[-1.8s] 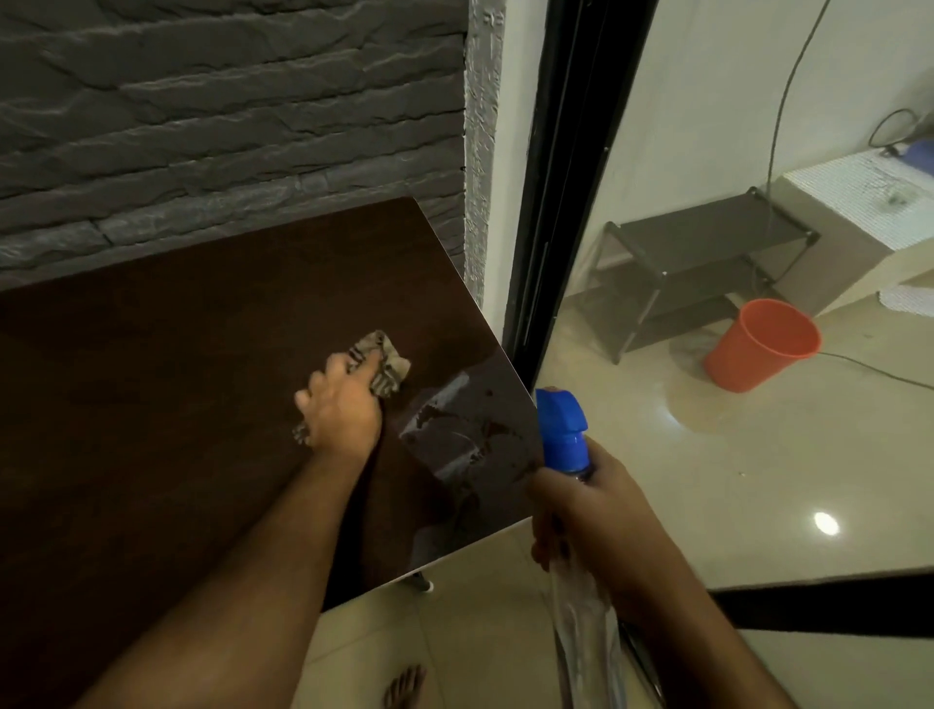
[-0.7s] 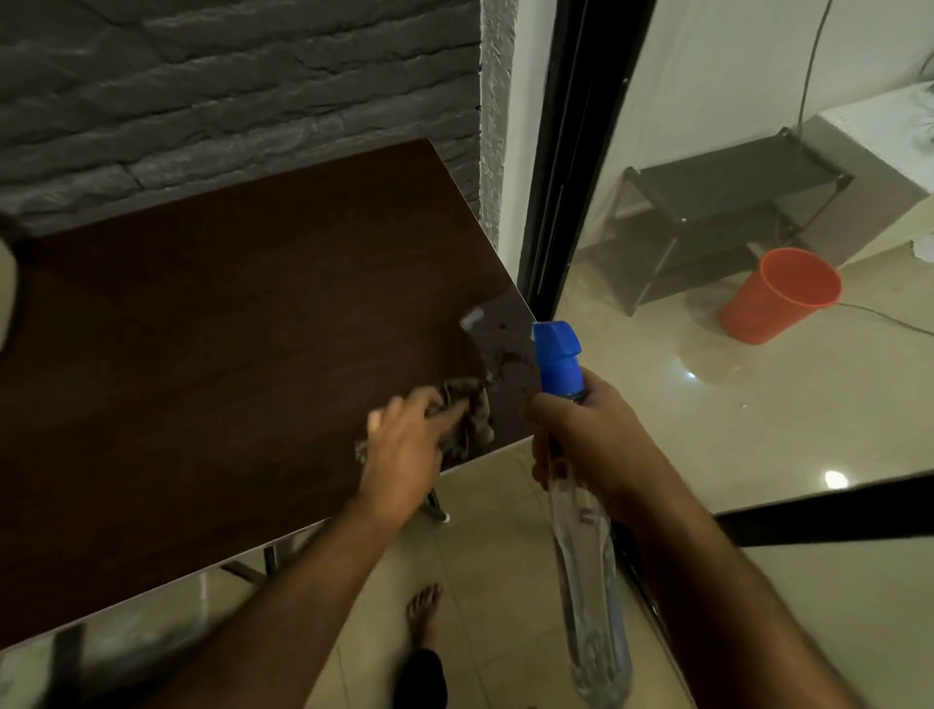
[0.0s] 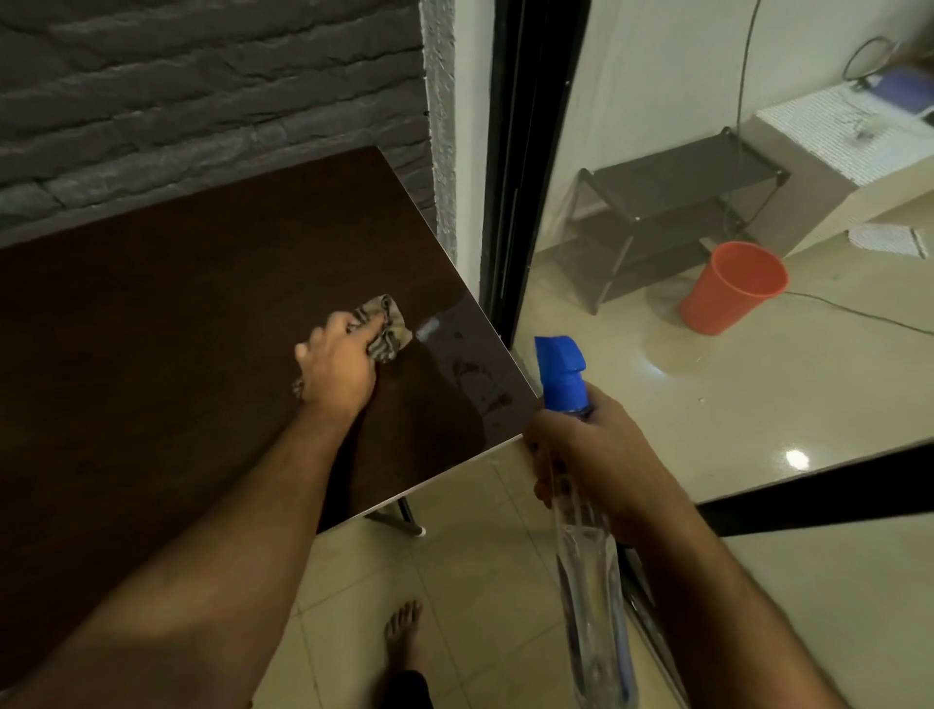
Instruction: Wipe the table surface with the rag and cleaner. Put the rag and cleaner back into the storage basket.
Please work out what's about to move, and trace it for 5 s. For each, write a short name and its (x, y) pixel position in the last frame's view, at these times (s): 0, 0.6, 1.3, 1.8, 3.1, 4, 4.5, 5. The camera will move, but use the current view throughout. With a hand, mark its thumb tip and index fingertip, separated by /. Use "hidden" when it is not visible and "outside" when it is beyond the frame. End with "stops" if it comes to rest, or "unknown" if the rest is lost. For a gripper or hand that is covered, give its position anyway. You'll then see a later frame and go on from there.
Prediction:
checkered rag: (378, 330) (465, 367) (443, 303) (434, 367) outside outside outside outside
clear spray bottle with blue nozzle: (582, 523) (547, 455) (545, 424) (590, 463) (234, 469) outside outside outside
left hand: (356, 349)/(374, 310) (436, 371)/(468, 341) (421, 303)/(448, 275) (407, 385)/(441, 345) outside outside outside outside
right hand: (521, 426)/(532, 403) (490, 363)/(502, 347) (497, 332)/(511, 317) (541, 370)/(556, 347) outside outside outside outside

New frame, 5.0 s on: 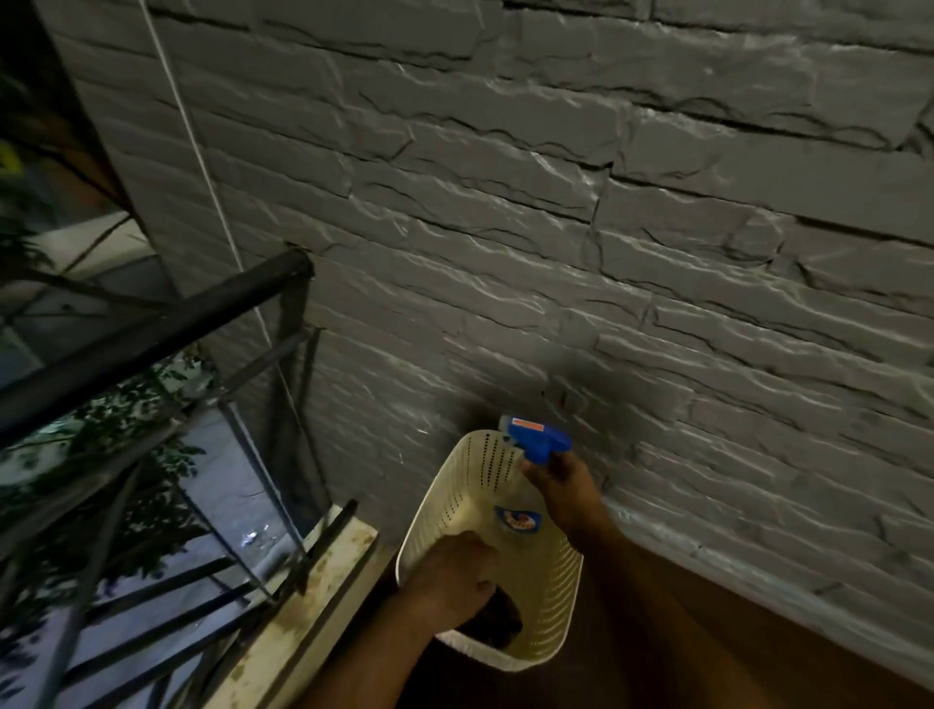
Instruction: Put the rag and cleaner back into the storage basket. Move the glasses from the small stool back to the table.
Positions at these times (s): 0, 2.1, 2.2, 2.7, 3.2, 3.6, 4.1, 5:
checkered rag: (493, 618) hidden hidden hidden hidden (477, 609) stops
clear drinking glass: hidden outside outside outside outside outside (756, 650) (750, 607)
clear drinking glass: hidden hidden hidden outside outside outside outside (833, 652)
left hand: (494, 573)/(500, 555) outside outside outside outside outside outside/(776, 602) (801, 653)/(752, 545)

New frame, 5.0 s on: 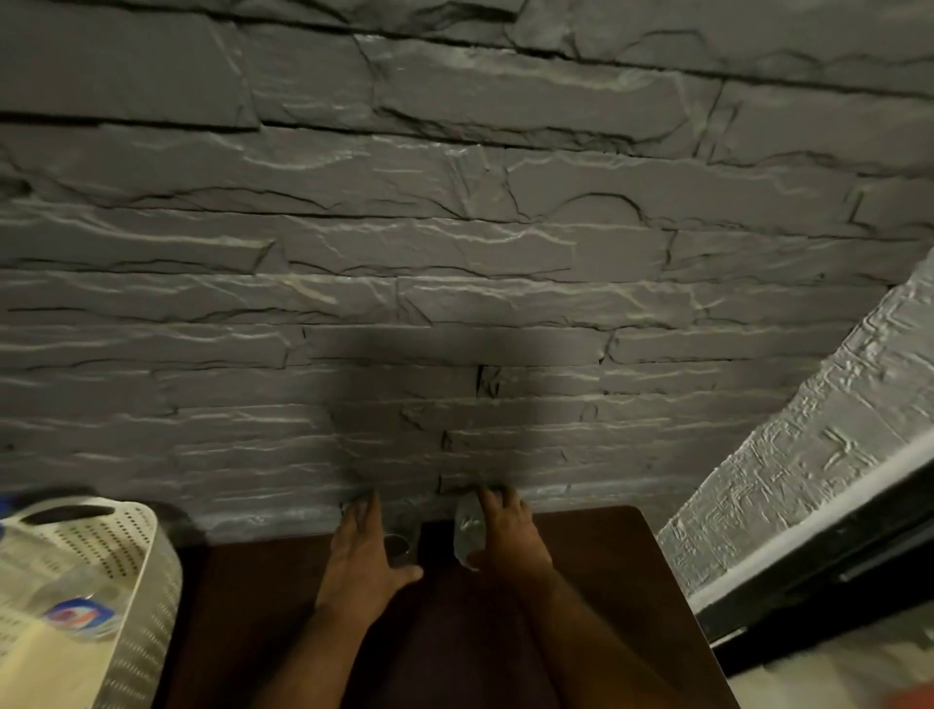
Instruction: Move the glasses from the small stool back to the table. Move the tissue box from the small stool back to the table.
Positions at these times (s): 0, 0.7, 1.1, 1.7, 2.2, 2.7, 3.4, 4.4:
wooden tissue box with white tissues: hidden hidden hidden hidden hidden hidden (626, 639) (593, 519)
left hand: (422, 562)/(366, 484) outside unknown
right hand: (465, 557)/(482, 482) outside unknown

